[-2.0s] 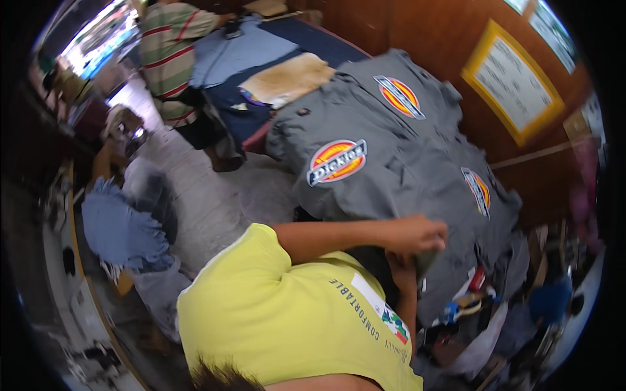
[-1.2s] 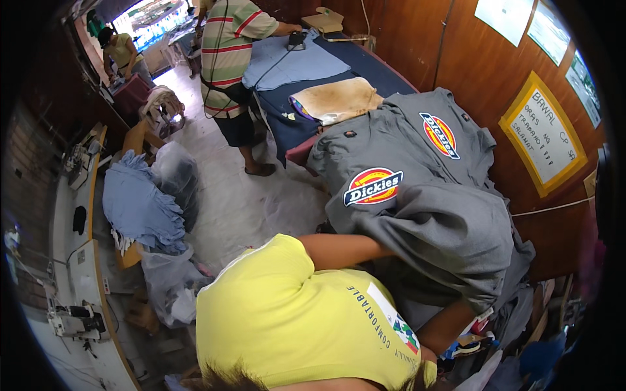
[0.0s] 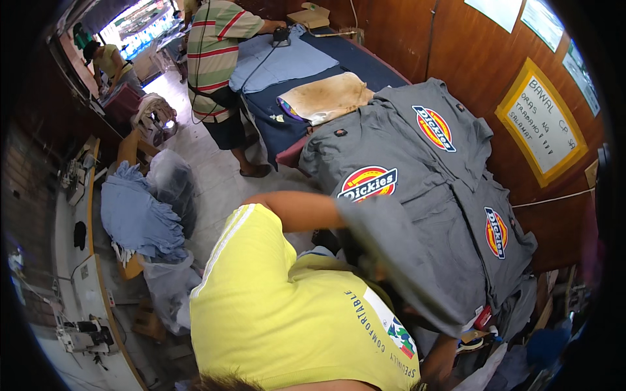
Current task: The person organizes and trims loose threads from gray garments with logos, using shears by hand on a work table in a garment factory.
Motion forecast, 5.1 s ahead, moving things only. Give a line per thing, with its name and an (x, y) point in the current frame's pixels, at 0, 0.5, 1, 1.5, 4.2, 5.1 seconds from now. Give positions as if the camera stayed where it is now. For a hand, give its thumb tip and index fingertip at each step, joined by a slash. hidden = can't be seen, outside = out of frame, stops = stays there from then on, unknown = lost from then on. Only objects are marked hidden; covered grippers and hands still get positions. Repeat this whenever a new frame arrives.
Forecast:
gray sleeveless Dickies shirt: (411, 264) (442, 245) (463, 235) (442, 232) (501, 217) (422, 252)
left hand: (403, 253)/(422, 251) (403, 215)/(413, 213) (490, 116)/(495, 108) (385, 219)/(400, 214) (400, 83)/(407, 85) (362, 182)/(362, 176)
right hand: (448, 288)/(448, 271) (492, 322)/(500, 298) (540, 285)/(536, 280) (421, 309)/(430, 303) (544, 334)/(551, 328) (431, 337)/(439, 337)

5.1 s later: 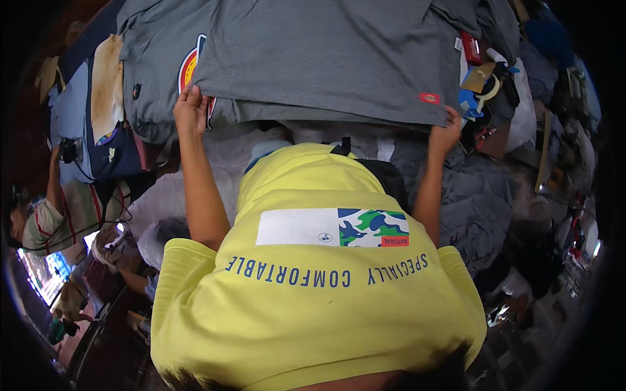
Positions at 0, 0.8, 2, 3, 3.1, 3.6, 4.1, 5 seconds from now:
gray sleeveless Dickies shirt: (323, 54) (329, 57) (335, 41) (330, 50) (331, 50) (334, 72) (331, 88) (353, 140)
left hand: (195, 87)/(192, 80) (196, 95)/(189, 85) (200, 19)/(208, 22) (237, 57)/(228, 50) (223, 62)/(217, 62) (278, 91)/(266, 68) (307, 112)/(293, 90) (253, 98)/(278, 115)
right hand: (438, 112)/(446, 106) (440, 123)/(448, 116) (437, 85)/(443, 82) (419, 79)/(424, 69) (432, 91)/(434, 84) (426, 44)/(416, 50) (380, 100)/(364, 99) (462, 157)/(442, 138)

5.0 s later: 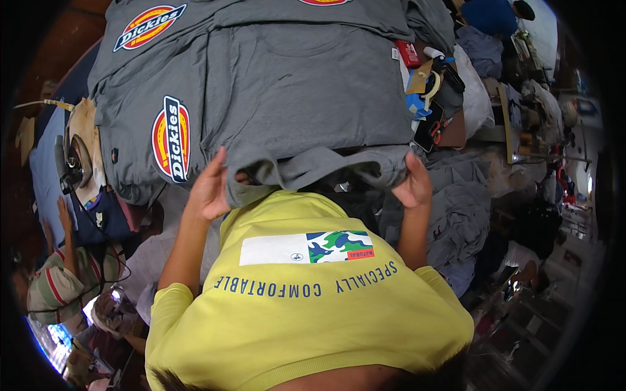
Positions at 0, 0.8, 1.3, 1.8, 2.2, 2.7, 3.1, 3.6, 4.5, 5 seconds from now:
gray sleeveless Dickies shirt: (313, 168) (325, 167) (310, 165) (317, 181) (298, 117) (298, 116) (298, 114) (298, 111) (297, 110) (298, 105)
left hand: (220, 149)/(245, 160) (208, 155)/(230, 158) (229, 197)/(239, 179) (128, 192)/(138, 167) (198, 53)/(211, 55) (202, 65)/(203, 75) (245, 58)/(232, 46) (238, 48)/(220, 50) (218, 75)/(215, 82) (218, 62)/(228, 67)
right hand: (416, 154)/(394, 144) (423, 155)/(406, 131) (410, 147)/(383, 141) (492, 145)/(474, 132) (382, 48)/(369, 50) (386, 60)/(380, 71) (348, 55)/(358, 46) (346, 46)/(357, 46) (370, 66)/(370, 72) (379, 49)/(360, 59)

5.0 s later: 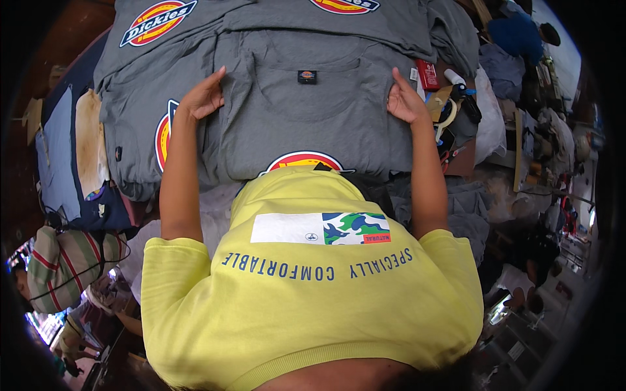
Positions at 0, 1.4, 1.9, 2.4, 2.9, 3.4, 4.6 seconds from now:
gray sleeveless Dickies shirt: (305, 122) (306, 141) (308, 153) (283, 126) (298, 129) (295, 131) (295, 141)
left hand: (224, 70)/(235, 75) (323, 195)/(327, 157) (175, 182)/(222, 167) (175, 37)/(194, 37) (293, 35)/(306, 25) (357, 52)/(361, 47) (275, 71)/(271, 56)
right hand: (397, 70)/(376, 77) (331, 179)/(305, 170) (423, 171)/(378, 141) (386, 22)/(350, 32) (374, 167)/(375, 162) (375, 185)/(386, 185) (361, 188)/(360, 182)

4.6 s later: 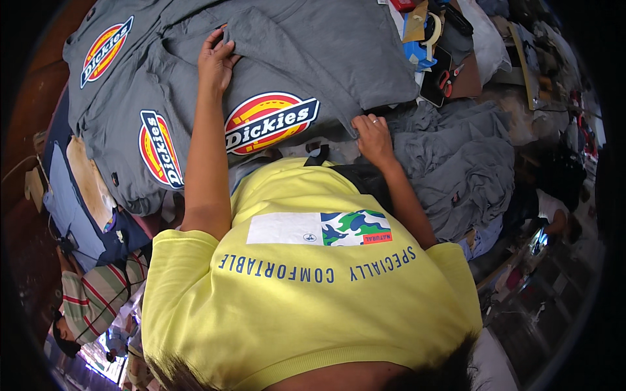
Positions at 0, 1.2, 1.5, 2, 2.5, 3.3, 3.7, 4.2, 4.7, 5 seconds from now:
gray sleeveless Dickies shirt: (274, 103) (262, 100) (278, 82) (294, 75) (302, 71) (306, 77) (274, 89) (275, 90) (294, 81) (300, 84)
left hand: (229, 43)/(221, 31) (242, 35)/(240, 35) outside (244, 68)/(232, 56) (281, 133)/(279, 124) (266, 157)/(253, 147) (204, 160)/(195, 148) (211, 147)/(200, 136) (255, 160)/(257, 155) (264, 165)/(268, 157)
right hand: (361, 132)/(357, 126) (355, 136)/(362, 130) (404, 110)/(409, 98) (373, 51)/(377, 39) (218, 23)/(218, 4) (361, 6)/outside outside outside (351, 9)/outside (352, 11)/(350, 0)

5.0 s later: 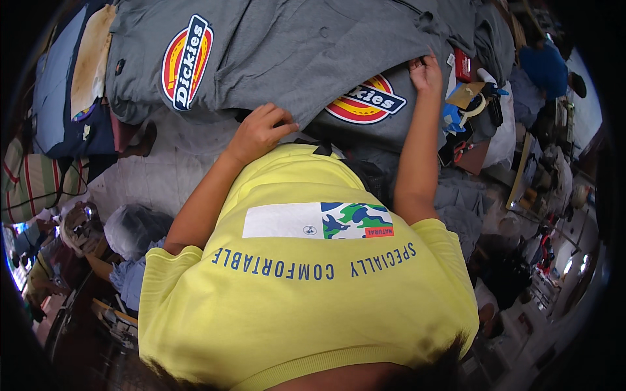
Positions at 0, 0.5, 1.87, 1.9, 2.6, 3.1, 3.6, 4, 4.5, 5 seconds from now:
gray sleeveless Dickies shirt: (352, 83) (354, 81) (335, 72) (334, 70) (363, 64) (375, 41) hidden (327, 126) (358, 21) (335, 24)
left hand: (284, 132)/(294, 127) (283, 132)/(293, 128) (256, 8)/outside outside outside unknown
right hand: (421, 55)/(425, 45) (421, 52)/(425, 45) (418, 37)/(438, 39) (416, 30)/(438, 33) (498, 48)/(496, 41) unknown

